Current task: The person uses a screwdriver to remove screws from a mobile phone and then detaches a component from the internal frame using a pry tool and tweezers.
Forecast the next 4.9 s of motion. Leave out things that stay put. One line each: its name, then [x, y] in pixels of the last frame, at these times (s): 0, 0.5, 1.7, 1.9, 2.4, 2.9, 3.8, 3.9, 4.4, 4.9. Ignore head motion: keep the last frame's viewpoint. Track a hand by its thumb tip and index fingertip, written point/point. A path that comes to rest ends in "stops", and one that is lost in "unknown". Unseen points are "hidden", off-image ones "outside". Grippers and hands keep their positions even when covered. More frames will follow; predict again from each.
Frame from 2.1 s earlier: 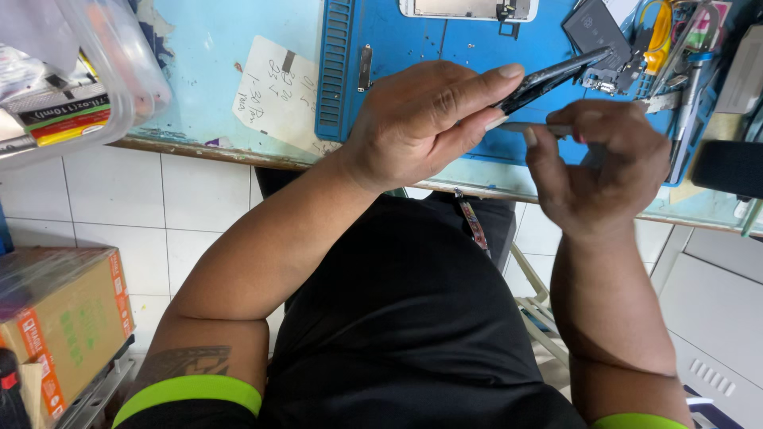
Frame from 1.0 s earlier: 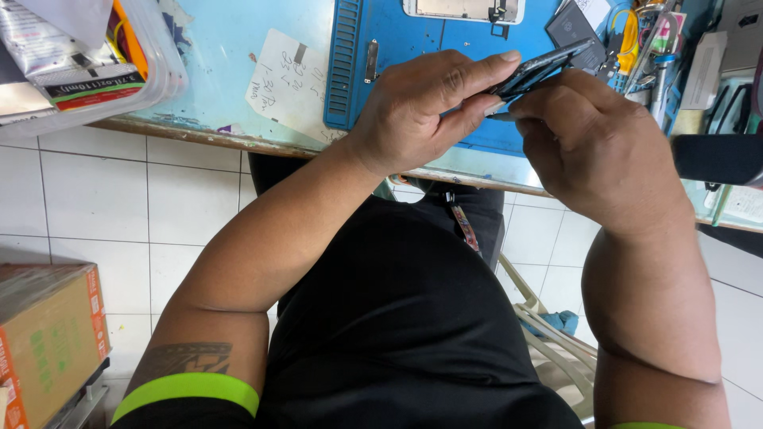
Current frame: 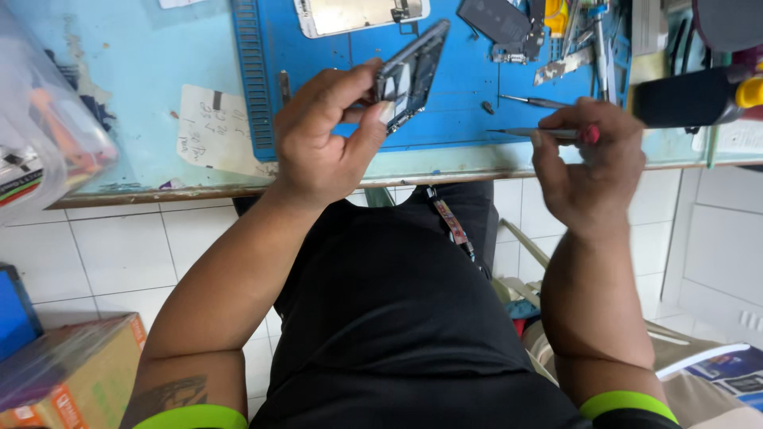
opened phone housing: [411, 75] [419, 63] [431, 66] [436, 77] [442, 80] [442, 80] [442, 80] [442, 80] [442, 80] [429, 89]
silver screwdriver with red cap: [551, 133] [539, 108] [593, 95] [590, 106] [583, 124] [582, 144] [576, 159] [571, 151] [571, 132] [556, 142]
left hand: [383, 104]/[375, 67] [404, 114]/[392, 83] [407, 56]/[397, 36] [410, 65]/[394, 49] [465, 148]/[467, 125] [491, 164]/[485, 158] [485, 169]/[482, 160] [485, 169]/[481, 156] [381, 46]/[373, 39] [395, 60]/[365, 21]
right hand: [544, 133]/[597, 109] [501, 121]/[610, 85] [557, 107]/[669, 80] [555, 111]/[669, 92] [545, 133]/[669, 104] [545, 151]/[684, 133] [527, 166]/[673, 156] [531, 159]/[670, 145] [544, 143]/[661, 120] [525, 151]/[633, 128]

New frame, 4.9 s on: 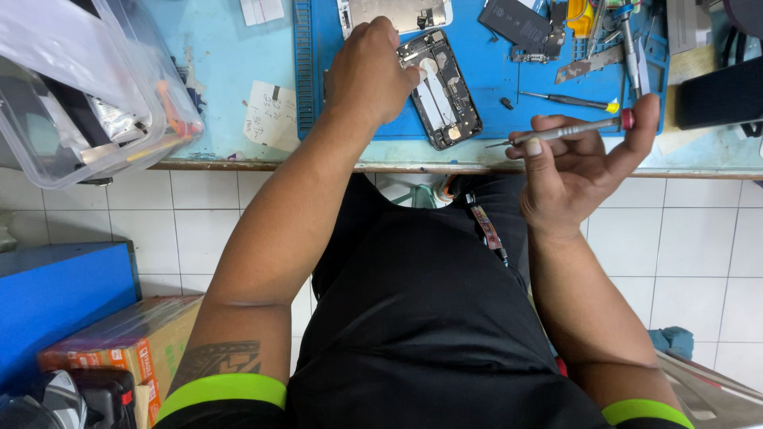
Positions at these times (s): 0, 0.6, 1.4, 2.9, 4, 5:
opened phone housing: [440, 89] [445, 85] [453, 72] [421, 26] [424, 19] [418, 39]
silver screwdriver with red cap: [566, 131] [535, 114] [522, 104] [563, 89] [470, 69] [470, 69]
left hand: [418, 72]/[391, 43] [431, 64]/[417, 28] [454, 130]/[422, 10] [437, 91]/outside [417, 96]/[360, 23] [413, 110]/[374, 43]
right hand: [536, 142]/[645, 112] [507, 126]/[590, 82] [507, 111]/[582, 70] [534, 100]/[626, 59] [524, 79]/[530, 61] [633, 99]/[639, 82]

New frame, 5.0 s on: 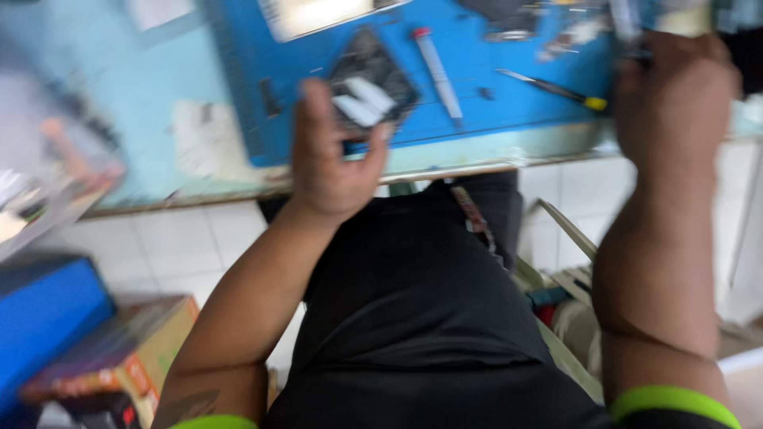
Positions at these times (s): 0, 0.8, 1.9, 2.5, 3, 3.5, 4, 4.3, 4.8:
metal tweezers: hidden [508, 142] [422, 135] [416, 132] [418, 130] [417, 134] stops
left hand: [379, 132]/[315, 88] [393, 130]/[329, 93] [393, 126]/[329, 73] [393, 126]/[326, 73] [386, 127]/[326, 67] [390, 125]/[332, 72] [390, 126]/[340, 83] stops
right hand: [634, 83]/[643, 64] [530, 168]/[523, 145] [442, 151]/[440, 135] [439, 152]/[435, 132] [442, 156]/[434, 130] stops

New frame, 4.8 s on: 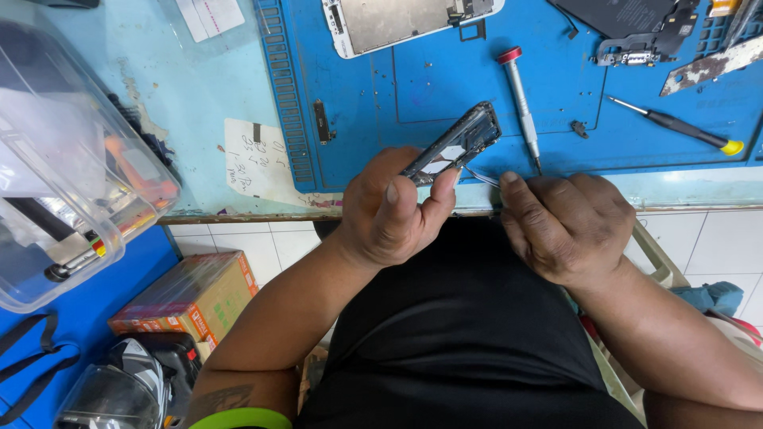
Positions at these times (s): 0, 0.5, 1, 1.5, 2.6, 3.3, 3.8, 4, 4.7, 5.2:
opened phone housing: [453, 144] [455, 146] [422, 166] [439, 151] [447, 157] [456, 142] [460, 141] [459, 141] [457, 145] [457, 155]
silver screwdriver with red cap: [522, 107] [522, 107] [522, 107] [522, 107] [613, 150] [551, 182] [540, 193] [536, 197] [449, 229] [479, 228]
metal tweezers: [483, 179] [491, 189] [659, 140] outside hidden hidden hidden hidden hidden hidden
left hand: [456, 170]/[407, 191] [456, 170]/[404, 190] [433, 178]/[381, 196] [437, 166]/[383, 191] [453, 176]/[385, 197] [459, 170]/[389, 185] [461, 168]/[391, 187] [461, 168]/[392, 187] [458, 172]/[396, 195] [460, 176]/[400, 202]
right hand: [510, 197]/[504, 174] [512, 196]/[511, 183] [693, 148]/[706, 135] outside [597, 141]/[741, 68] [538, 169]/[656, 142] [530, 176]/[628, 168] [526, 179]/[621, 171] [454, 194]/[458, 188] [463, 194]/[499, 184]

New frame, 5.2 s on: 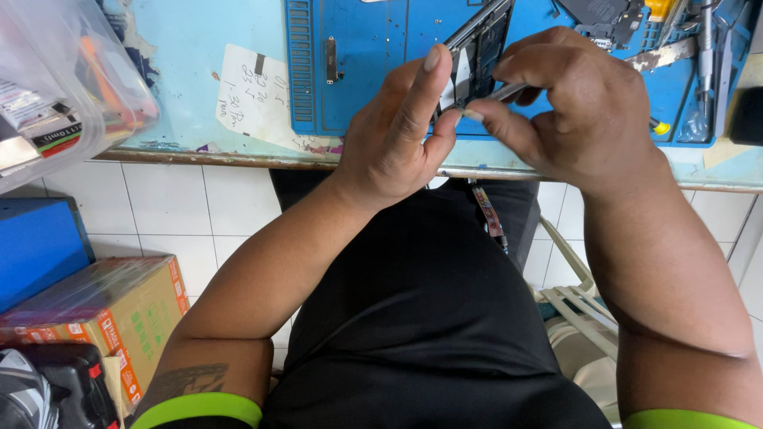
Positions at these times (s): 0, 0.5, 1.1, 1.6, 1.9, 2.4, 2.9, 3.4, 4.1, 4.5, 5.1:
opened phone housing: [475, 57] [462, 59] [466, 62] [469, 61] [472, 59] outside [411, 78] [511, 141] [535, 238] [528, 262] [547, 266]
silver screwdriver with red cap: [505, 92] hidden hidden hidden hidden [734, 65] [691, 68] [684, 89] stops
left hand: [458, 111]/[438, 63] [456, 114]/[437, 66] [457, 110]/[433, 66] [459, 109]/[436, 64] [457, 110]/[436, 50] [367, 64]/outside [414, 124]/[360, 34] [533, 198]/[510, 138] [541, 226]/[558, 189] [552, 227]/[558, 203] [560, 233]/[572, 214]
right hand: [470, 106]/[515, 71] [469, 119]/[491, 101] [466, 113]/[478, 92] [470, 110]/[486, 95] [487, 111]/[507, 93] [728, 116]/[741, 119] [688, 116]/[698, 107] [587, 189]/[596, 137] [593, 203]/[577, 176] [578, 215]/[572, 193] [583, 227]/[587, 197]

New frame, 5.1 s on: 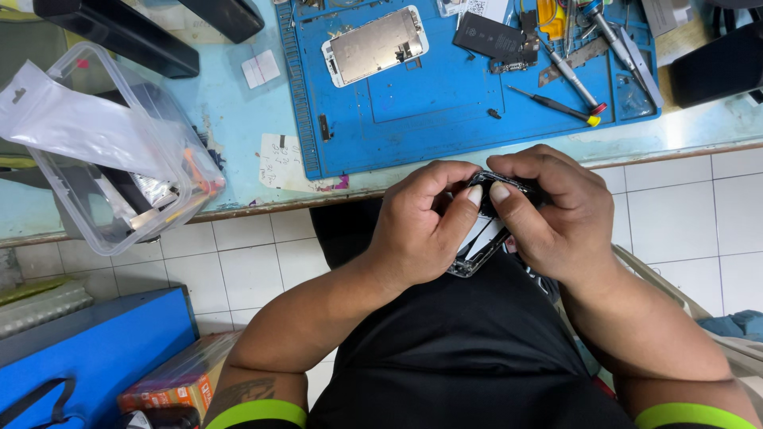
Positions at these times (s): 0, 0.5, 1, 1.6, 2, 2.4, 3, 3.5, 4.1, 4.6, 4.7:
opened phone housing: [483, 224] [484, 219] [484, 220] [483, 219] [492, 221] [488, 220] [487, 223] [486, 228] [477, 233] stops
left hand: [477, 194]/[481, 178] [479, 201]/[474, 187] [477, 202]/[472, 190] [473, 202]/[468, 183] [473, 206]/[469, 186] [474, 209]/[471, 187] [471, 209]/[468, 191] [461, 200]/[465, 180] [466, 213]/[468, 192] stops
right hand: [500, 188]/[496, 166] [486, 191]/[493, 173] [486, 191]/[487, 179] [480, 181]/[486, 161] [479, 184]/[485, 160] [476, 183]/[480, 168] [473, 184]/[480, 171] [491, 192]/[494, 152] [473, 202]/[477, 183] [475, 192]/[480, 183] [477, 193]/[482, 185]

